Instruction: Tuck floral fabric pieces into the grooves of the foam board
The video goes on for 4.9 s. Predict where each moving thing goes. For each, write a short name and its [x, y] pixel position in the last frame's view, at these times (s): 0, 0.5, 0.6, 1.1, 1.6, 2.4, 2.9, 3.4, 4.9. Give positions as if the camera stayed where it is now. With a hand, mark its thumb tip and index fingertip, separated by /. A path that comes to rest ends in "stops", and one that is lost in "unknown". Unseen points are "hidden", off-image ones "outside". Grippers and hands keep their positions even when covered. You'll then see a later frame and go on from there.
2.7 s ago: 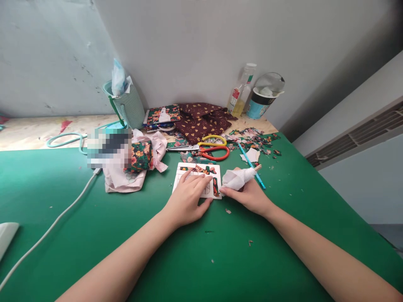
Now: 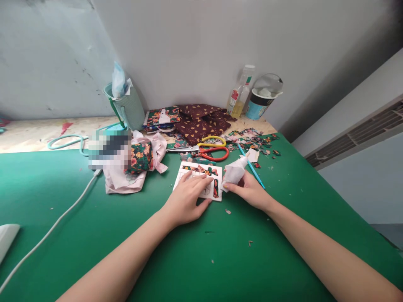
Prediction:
white tissue-wrapped pointed craft tool: [234, 171] [232, 172] [232, 172] [228, 170] [229, 170] [226, 170] [227, 169] [227, 170] [239, 176]
right hand: [223, 184]/[224, 171] [222, 186]/[222, 172] [222, 185]/[222, 172] [219, 186]/[219, 175] [220, 184]/[219, 171] [218, 187]/[215, 173] [219, 184]/[217, 171] [219, 185]/[217, 173] [221, 185]/[230, 181]

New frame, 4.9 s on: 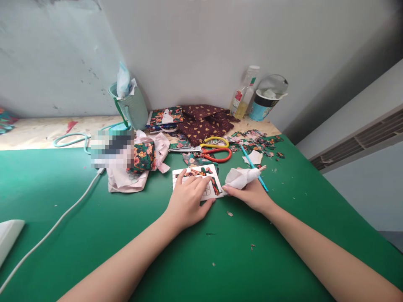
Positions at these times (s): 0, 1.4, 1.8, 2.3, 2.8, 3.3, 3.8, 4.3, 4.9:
right hand: [224, 186]/[232, 183] [224, 187]/[231, 186] [223, 188]/[231, 185] [224, 186]/[231, 184] [225, 186]/[229, 183] [224, 185]/[227, 173] [222, 187]/[227, 179] [223, 189]/[232, 188] [223, 191]/[233, 189]

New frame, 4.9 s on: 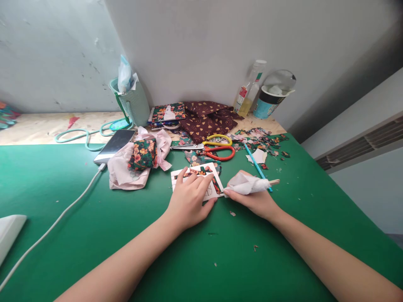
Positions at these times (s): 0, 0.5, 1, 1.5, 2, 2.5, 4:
white tissue-wrapped pointed craft tool: [249, 185] [250, 183] [248, 184] [251, 182] [247, 172] [244, 170] [238, 177]
right hand: [225, 190]/[236, 188] [226, 190]/[236, 187] [225, 191]/[236, 188] [227, 188]/[235, 186] [230, 181]/[232, 178] [231, 182]/[232, 169] [226, 192]/[228, 176]

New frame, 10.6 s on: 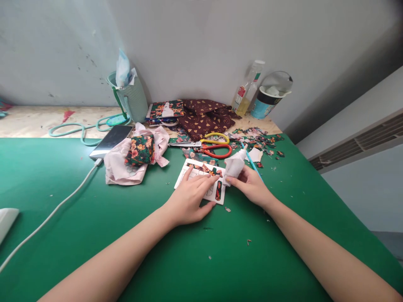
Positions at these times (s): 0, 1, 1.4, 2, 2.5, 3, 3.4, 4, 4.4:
white foam board with floral fabric inlays: [201, 180] [201, 183] [200, 183] [201, 184] [200, 191] [211, 201] [210, 204] stops
white tissue-wrapped pointed craft tool: [235, 165] [238, 163] [239, 164] [234, 169] [238, 164] [251, 162] [248, 169] stops
left hand: [214, 202]/[221, 179] [214, 203]/[222, 174] [214, 205]/[221, 175] [210, 204]/[210, 168] [216, 196]/[197, 176] [224, 221]/[225, 194] [229, 227]/[223, 197] [227, 221]/[223, 197] [226, 218]/[224, 196]
right hand: [225, 177]/[225, 166] [226, 175]/[228, 164] [227, 176]/[229, 165] [225, 183]/[224, 167] [227, 176]/[228, 164] [231, 170]/[235, 169] [227, 177]/[231, 174] [226, 178]/[229, 177] [226, 179]/[229, 177]

